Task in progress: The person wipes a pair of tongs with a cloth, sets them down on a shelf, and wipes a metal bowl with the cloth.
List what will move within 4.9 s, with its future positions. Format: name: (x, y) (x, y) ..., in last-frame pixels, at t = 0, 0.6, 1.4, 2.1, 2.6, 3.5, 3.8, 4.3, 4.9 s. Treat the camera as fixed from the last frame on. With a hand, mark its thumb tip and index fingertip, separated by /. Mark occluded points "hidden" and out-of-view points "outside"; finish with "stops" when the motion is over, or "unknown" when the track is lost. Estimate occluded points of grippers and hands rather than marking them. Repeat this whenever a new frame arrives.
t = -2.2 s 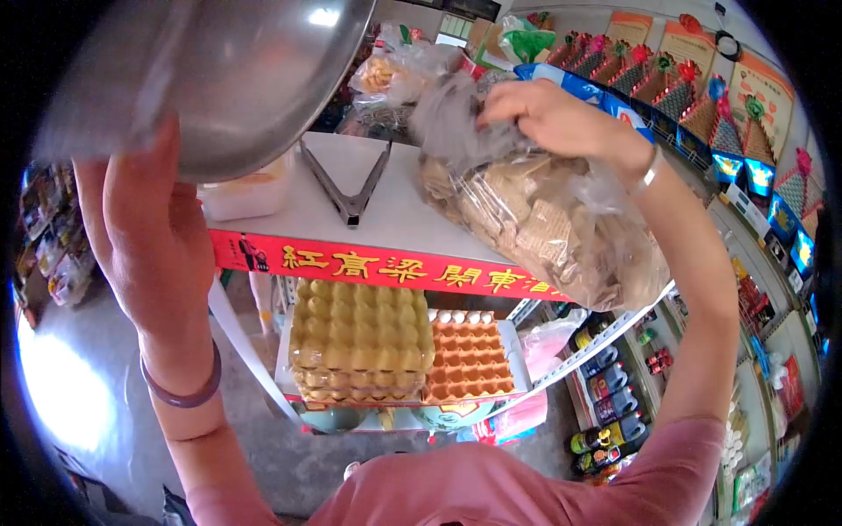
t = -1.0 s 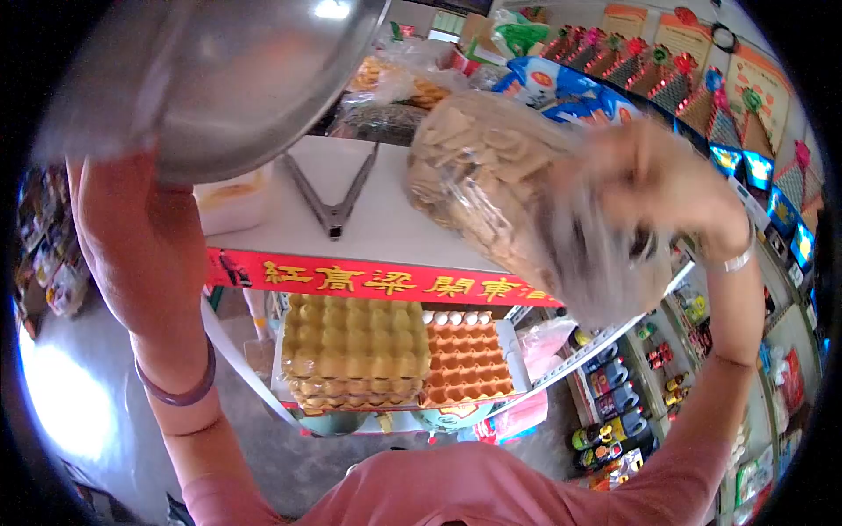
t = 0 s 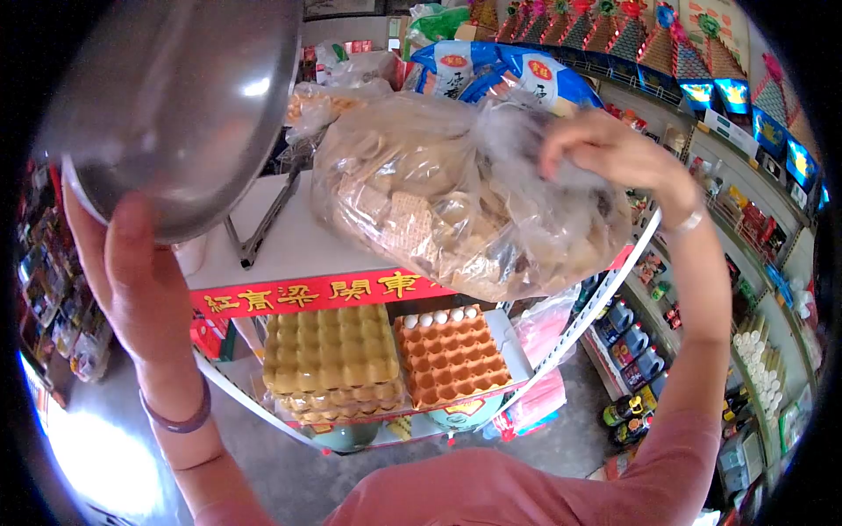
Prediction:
stainless steel bowl: (191, 105) (219, 63) (319, 243) outside outside (307, 510) (309, 501) (255, 501) (239, 509)
grey cleaning cloth: (539, 151) (564, 190) (600, 259) outside outside (310, 500) outside outside outside
left hand: (114, 194)/(98, 139) (119, 141)/(153, 86) (260, 318)/(257, 259) outside outside outside/(261, 524) outside outside/(302, 514) outside/(313, 513)
right hand: (571, 165)/(550, 169) (596, 161)/(579, 150) (647, 186)/(618, 132) (348, 522)/(308, 525) outside (333, 504)/(319, 503) outside outside outside

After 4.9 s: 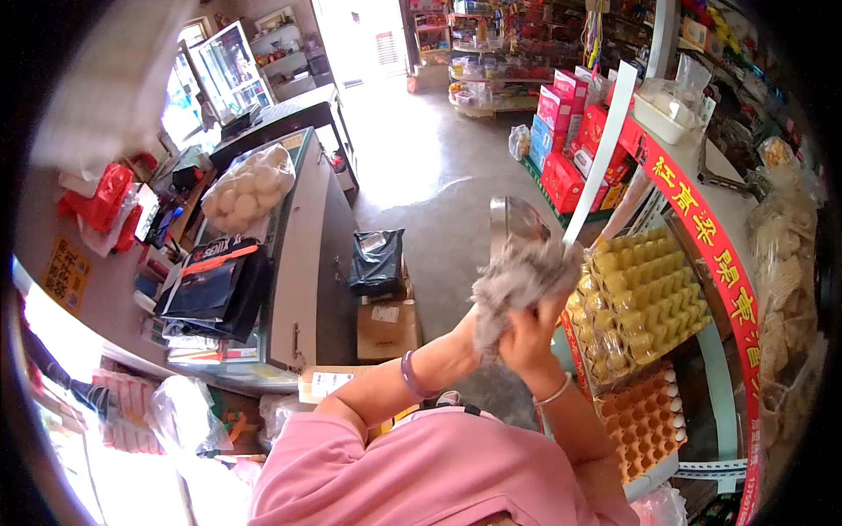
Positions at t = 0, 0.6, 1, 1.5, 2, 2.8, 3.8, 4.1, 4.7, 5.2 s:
stainless steel bowl: (517, 226) (522, 292) (522, 264) (485, 250) (515, 287) (482, 283) (512, 250) (520, 272) (532, 249) (514, 236)
grey cleaning cloth: (522, 280) (571, 284) (563, 258) (525, 282) (549, 256) (548, 292) (551, 313) (578, 278) (563, 321) (579, 234)
left hand: (520, 305)/(529, 295) (510, 316)/(523, 313) (512, 297)/(519, 287) (500, 283)/(509, 282) (507, 318)/(513, 319) (457, 287)/(485, 294) (452, 242)/(472, 228) (467, 227)/(488, 244) (474, 226)/(492, 218) (472, 225)/(496, 223)
right hand: (510, 307)/(512, 282) (560, 265)/(547, 243) (554, 272)/(533, 253) (505, 288)/(529, 252) (552, 242)/(536, 226) (549, 266)/(542, 245) (521, 289)/(533, 268) (561, 255)/(558, 244) (537, 288)/(541, 267) (545, 260)/(559, 229)

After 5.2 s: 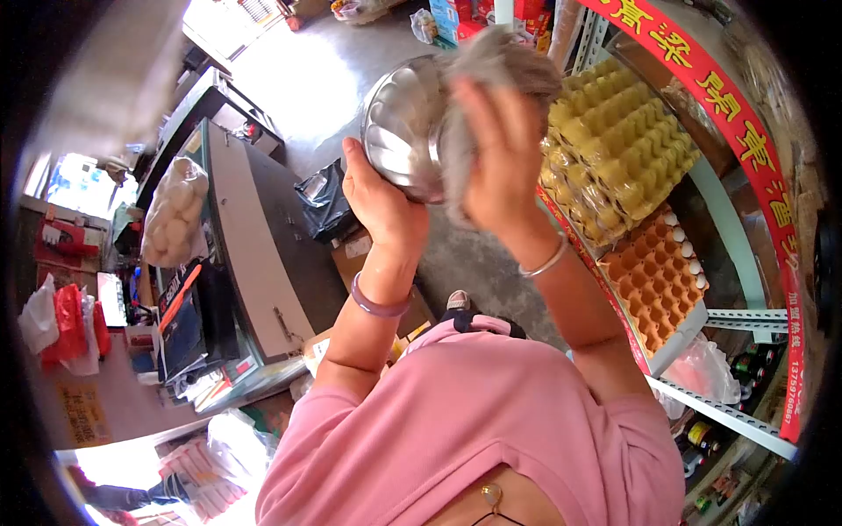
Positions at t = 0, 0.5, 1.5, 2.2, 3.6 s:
stainless steel bowl: (412, 129) (446, 126) (431, 135) (457, 141) hidden
grey cleaning cloth: (493, 92) (524, 161) (539, 120) (473, 165) (621, 379)
left hand: (350, 142)/(383, 123) (367, 147)/(394, 161) (406, 159)/(410, 140) (427, 158)/(403, 122) unknown
right hand: (460, 143)/(460, 97) (513, 91)/(479, 72) (539, 111)/(554, 84) (454, 197)/(444, 170) (632, 375)/(625, 348)

